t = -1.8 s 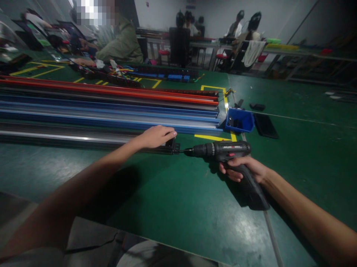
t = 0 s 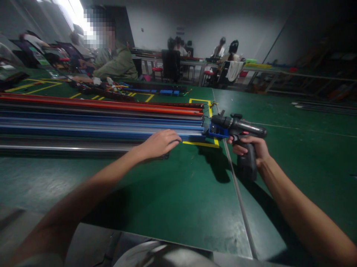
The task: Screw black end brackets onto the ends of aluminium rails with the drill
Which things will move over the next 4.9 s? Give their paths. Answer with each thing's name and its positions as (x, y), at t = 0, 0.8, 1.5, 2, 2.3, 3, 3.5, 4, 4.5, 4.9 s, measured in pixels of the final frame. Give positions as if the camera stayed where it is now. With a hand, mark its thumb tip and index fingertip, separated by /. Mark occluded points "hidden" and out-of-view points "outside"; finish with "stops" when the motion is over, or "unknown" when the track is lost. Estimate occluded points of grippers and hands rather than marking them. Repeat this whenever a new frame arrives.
black cordless drill: (241, 132) (230, 139) (216, 153) (211, 160) stops
left hand: (178, 144)/(180, 142) (200, 153)/(199, 154) (160, 138)/(158, 134) (161, 143)/(159, 140) (161, 144)/(158, 142) (162, 146)/(156, 144) (161, 145)/(156, 145) (162, 145)/(156, 145) (163, 147)/(158, 146) (159, 148)/(151, 137)
right hand: (240, 141)/(233, 138) (228, 148)/(222, 143) (216, 164)/(208, 159) (214, 172)/(203, 171) (213, 172)/(205, 172) (212, 173)/(204, 171) (213, 172)/(202, 171) (212, 171)/(205, 170) stops

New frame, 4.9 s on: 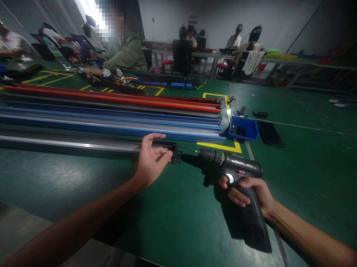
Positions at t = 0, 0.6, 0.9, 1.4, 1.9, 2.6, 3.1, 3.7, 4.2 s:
left hand: (172, 152)/(163, 138) (178, 163)/(179, 145) (178, 167)/(178, 148) (176, 169)/(176, 149) (177, 167)/(176, 149) (177, 168)/(176, 150) (173, 152)/(177, 150) stops
right hand: (238, 183)/(228, 182) (239, 173)/(230, 174) (240, 175)/(228, 176) (241, 180)/(227, 179) (240, 180)/(226, 181) (239, 178)/(224, 177) (233, 172)/(227, 180) (232, 174)/(229, 181) (232, 174)/(230, 181)

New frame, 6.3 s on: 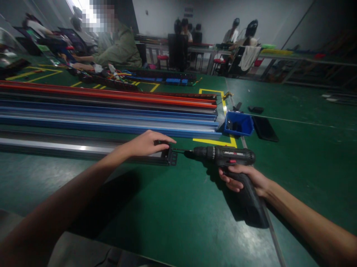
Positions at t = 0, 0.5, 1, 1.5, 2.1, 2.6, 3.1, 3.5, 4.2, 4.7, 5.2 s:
black cordless drill: (232, 160) (233, 160) (231, 160) (230, 161) (279, 159) (281, 180) (263, 183) (253, 180) (250, 178) (249, 176) (245, 163)
left hand: (169, 147)/(175, 144) (169, 147)/(174, 146) (169, 147)/(174, 146) (169, 147)/(175, 146) (177, 158)/(179, 159) (180, 158)/(179, 162) (175, 139)/(176, 148) (180, 152)/(176, 148) (179, 152)/(178, 152) (183, 162)/(187, 143) (175, 142)/(173, 145)
right hand: (228, 169)/(222, 173) (228, 168)/(221, 173) (228, 169)/(221, 173) (230, 173)/(221, 177) (279, 177)/(261, 173) (283, 201)/(262, 195) (268, 207)/(249, 201) (258, 202)/(240, 196) (253, 199)/(237, 195) (255, 196)/(238, 193) (245, 178)/(232, 176)

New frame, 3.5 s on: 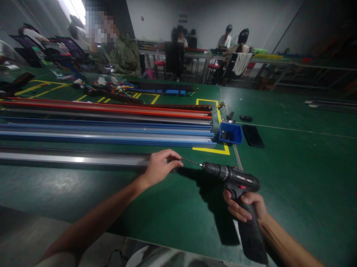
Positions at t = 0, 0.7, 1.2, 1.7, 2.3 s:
black cordless drill: (239, 183) (237, 182) (237, 180) (234, 169) (226, 167)
left hand: (183, 163)/(179, 160) (182, 162)/(181, 162) (185, 170)/(188, 155) (178, 153)/(176, 155) (177, 153)/(171, 158)
right hand: (242, 199)/(229, 196) (240, 198)/(228, 195) (241, 196)/(228, 193) (234, 181)/(225, 180) (227, 179)/(218, 178)

